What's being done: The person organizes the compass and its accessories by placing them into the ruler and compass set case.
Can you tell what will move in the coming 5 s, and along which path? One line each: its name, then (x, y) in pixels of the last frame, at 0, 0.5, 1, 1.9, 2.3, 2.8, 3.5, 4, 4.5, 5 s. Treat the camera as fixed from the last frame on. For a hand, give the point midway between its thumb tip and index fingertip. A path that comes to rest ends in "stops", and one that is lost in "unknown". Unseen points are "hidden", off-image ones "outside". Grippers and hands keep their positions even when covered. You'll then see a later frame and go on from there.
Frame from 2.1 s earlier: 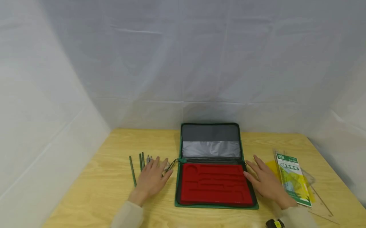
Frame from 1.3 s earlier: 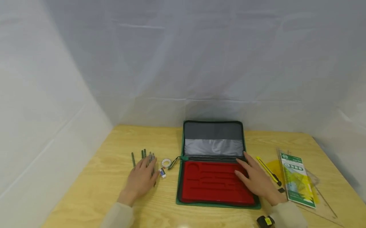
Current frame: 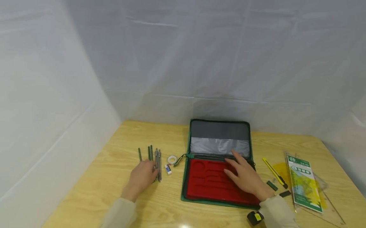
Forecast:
silver metal divider compass: (160, 165) (160, 165) (160, 165) (162, 166) (159, 165) (169, 156) (208, 162) (226, 172) (231, 175) (229, 174)
left hand: (154, 169) (158, 166) (155, 165) (160, 166) (156, 160) (165, 161) (197, 164) (214, 171) (219, 175) (218, 174)
right hand: (219, 163) (222, 164) (224, 165) (226, 166) (226, 167) (231, 165) (244, 167) (251, 169) (253, 171) (253, 171)

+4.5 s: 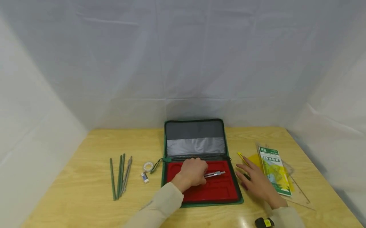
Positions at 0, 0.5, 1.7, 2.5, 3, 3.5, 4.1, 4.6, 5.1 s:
left hand: (197, 176) (197, 175) (198, 168) (193, 167) (189, 174) (188, 177) (189, 177) (189, 176) (187, 178)
right hand: (230, 167) (230, 167) (229, 167) (224, 169) (209, 174) (207, 177) stops

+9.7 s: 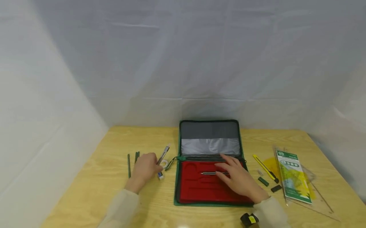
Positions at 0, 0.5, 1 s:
silver metal drawing compass: (160, 161) (178, 162) (202, 165)
left hand: (156, 166) (170, 166) (189, 168)
right hand: (210, 168) (220, 166) (230, 168)

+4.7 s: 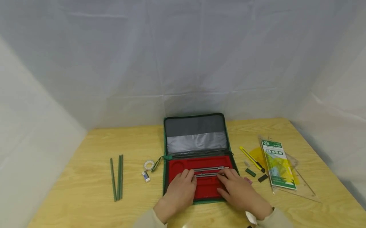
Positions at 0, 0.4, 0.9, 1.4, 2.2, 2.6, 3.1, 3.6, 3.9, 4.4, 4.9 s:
left hand: (189, 180) (187, 181) (191, 180) (192, 183) (190, 183) (179, 172) (157, 166) (145, 166) (144, 166) (148, 163) (145, 163)
right hand: (211, 180) (211, 180) (210, 179) (210, 181) (211, 180) (210, 174) (200, 168) (187, 169) stops

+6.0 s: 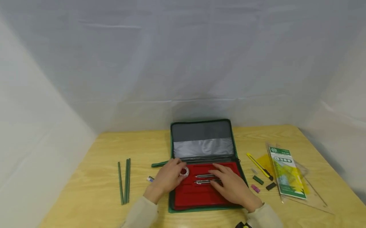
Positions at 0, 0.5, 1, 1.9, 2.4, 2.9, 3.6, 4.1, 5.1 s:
white eraser with blue sleeve: (150, 179) (150, 179) (150, 179) (150, 179) (150, 179) (152, 181) (150, 180) (151, 181) (183, 182)
left hand: (181, 168) (182, 168) (175, 171) (174, 170) (174, 170) (154, 172) (148, 179) (149, 181) (178, 180)
right hand: (204, 175) (203, 175) (188, 175) (184, 171) (184, 169) (183, 169) (174, 175) (174, 176) (196, 168)

